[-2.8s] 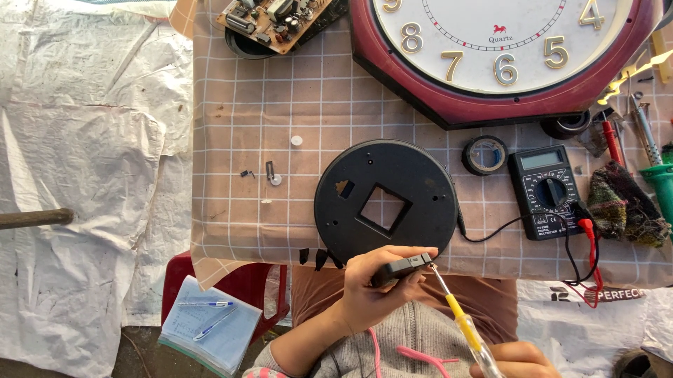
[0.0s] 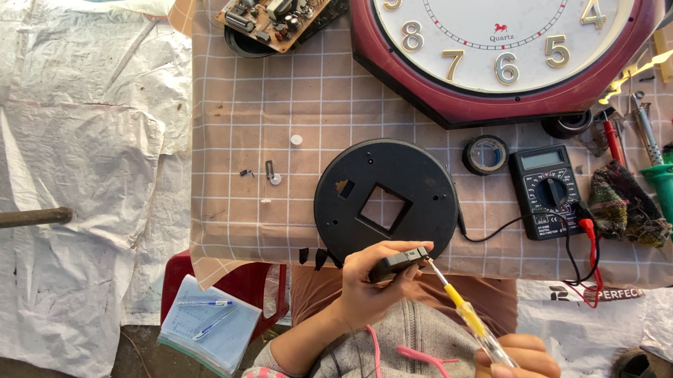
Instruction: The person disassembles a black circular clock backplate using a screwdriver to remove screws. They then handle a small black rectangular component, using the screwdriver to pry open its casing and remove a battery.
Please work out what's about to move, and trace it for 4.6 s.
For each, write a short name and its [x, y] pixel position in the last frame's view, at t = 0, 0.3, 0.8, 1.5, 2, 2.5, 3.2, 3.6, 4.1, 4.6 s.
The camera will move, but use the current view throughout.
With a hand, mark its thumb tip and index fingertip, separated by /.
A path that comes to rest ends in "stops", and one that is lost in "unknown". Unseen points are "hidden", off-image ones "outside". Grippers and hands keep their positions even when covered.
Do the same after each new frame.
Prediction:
yellow and clear screwdriver: [470, 317] [472, 323] [471, 326] [465, 326] [457, 315] [455, 319] [461, 318] [457, 313] [458, 320] [460, 325]
right hand: [487, 372]/[495, 366] outside/[489, 360] outside [529, 353]/[531, 359] outside/[489, 358] outside/[489, 376] [518, 376]/[517, 363] outside/[483, 356] outside/[485, 359] outside

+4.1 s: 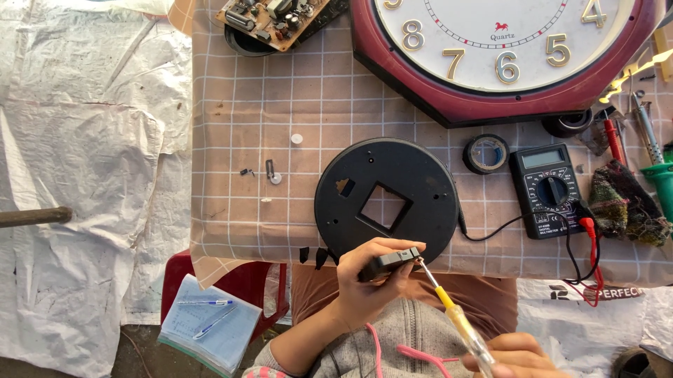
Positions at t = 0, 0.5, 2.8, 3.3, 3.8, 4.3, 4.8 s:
right hand: outside/[486, 359] outside [473, 370]/[487, 360] [503, 374]/[507, 371] outside/[483, 375] outside/[453, 374] outside/[448, 364]

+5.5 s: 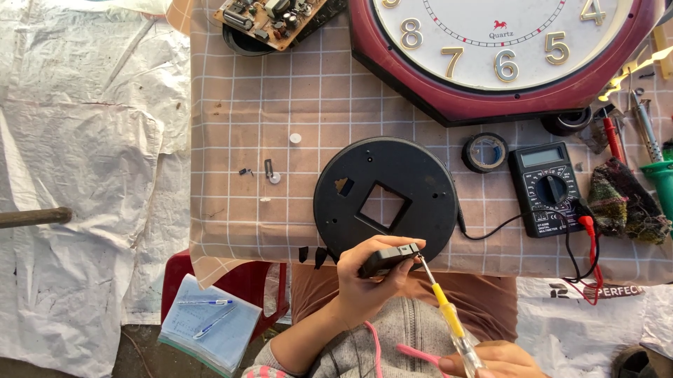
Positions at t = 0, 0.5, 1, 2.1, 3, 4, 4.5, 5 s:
small black square clock movement: [388, 259] [386, 259] [386, 258] [386, 255] [389, 260] [402, 270] [415, 292] [421, 297]
yellow and clear screwdriver: [452, 318] [445, 320] [449, 320] [448, 315] [459, 316] [494, 350] [479, 307] [482, 306]
left hand: [412, 263]/[405, 260] [409, 261]/[403, 259] [409, 260]/[404, 258] [408, 258]/[407, 251] [412, 264]/[409, 259] [425, 274]/[418, 270] [429, 295]/[429, 281] [434, 301]/[439, 284]
right hand: outside/[450, 372] outside/[453, 370] outside/[450, 367] outside/[477, 364] outside/[484, 359] [519, 363]/outside [444, 287]/[459, 285] [451, 283]/[461, 286]

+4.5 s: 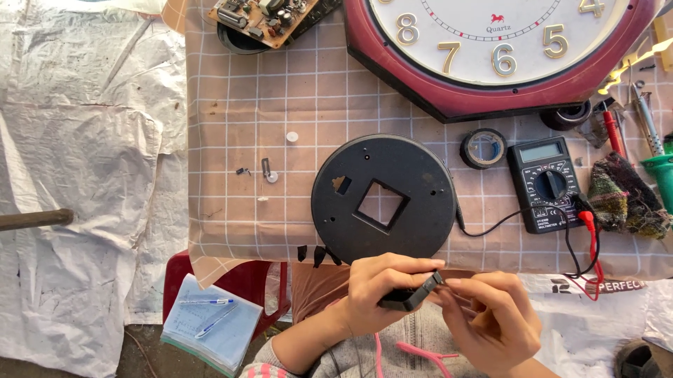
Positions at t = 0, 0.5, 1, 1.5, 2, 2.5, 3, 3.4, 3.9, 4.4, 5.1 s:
small black square clock movement: [413, 292] [420, 297] [422, 301] [424, 319] [426, 330] [428, 333] [425, 330] [424, 330] [422, 326] [414, 309] [409, 276]
left hand: [428, 295]/[427, 280] [432, 300]/[437, 283] [431, 299]/[435, 286] [421, 309]/[432, 306] [420, 322]/[434, 317] [423, 322]/[437, 317] [418, 320]/[432, 315] [418, 319]/[432, 316] [413, 318]/[431, 313] [404, 309]/[419, 294] [426, 302]/[436, 299]
right hand: [443, 286]/[458, 283] [450, 282]/[460, 284] [450, 281]/[459, 283] [453, 297]/[442, 295] [449, 305]/[444, 311] [451, 310]/[461, 313] [454, 310]/[445, 303] [453, 300]/[443, 312] [454, 308]/[454, 306] [447, 296]/[455, 296] [446, 297]/[442, 298]

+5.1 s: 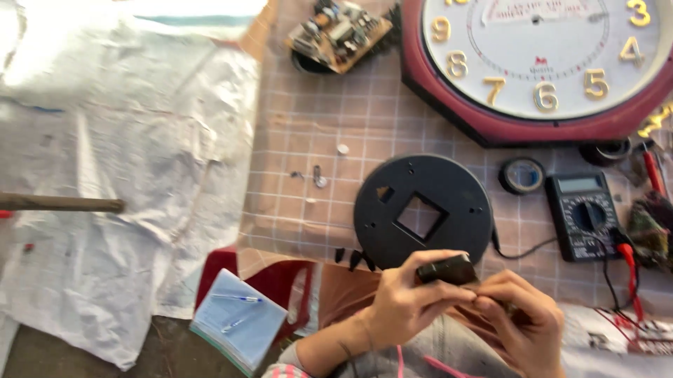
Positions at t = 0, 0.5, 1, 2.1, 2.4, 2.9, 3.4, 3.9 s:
small black square clock movement: [446, 271] [461, 295] [468, 276] [444, 262] [428, 253] [381, 231] [455, 287] [413, 303]
yellow and clear screwdriver: hidden [508, 310] [514, 298] [501, 287] [496, 288] [483, 292] [487, 288] [444, 281]
left hand: [460, 295]/[470, 293] [440, 312]/[444, 294] [293, 193]/[294, 188] [438, 295]/[418, 227] [411, 279]/[409, 230] [355, 228]/[402, 231] [428, 264]/[473, 309] [401, 283]/[431, 302]
right hand: [478, 298]/[474, 301] [476, 301]/[476, 303] [486, 282]/[484, 280] [478, 286]/[466, 252] [464, 288]/[458, 260] [449, 283]/[443, 268] [473, 299]/[449, 262] [417, 313]/[397, 273]

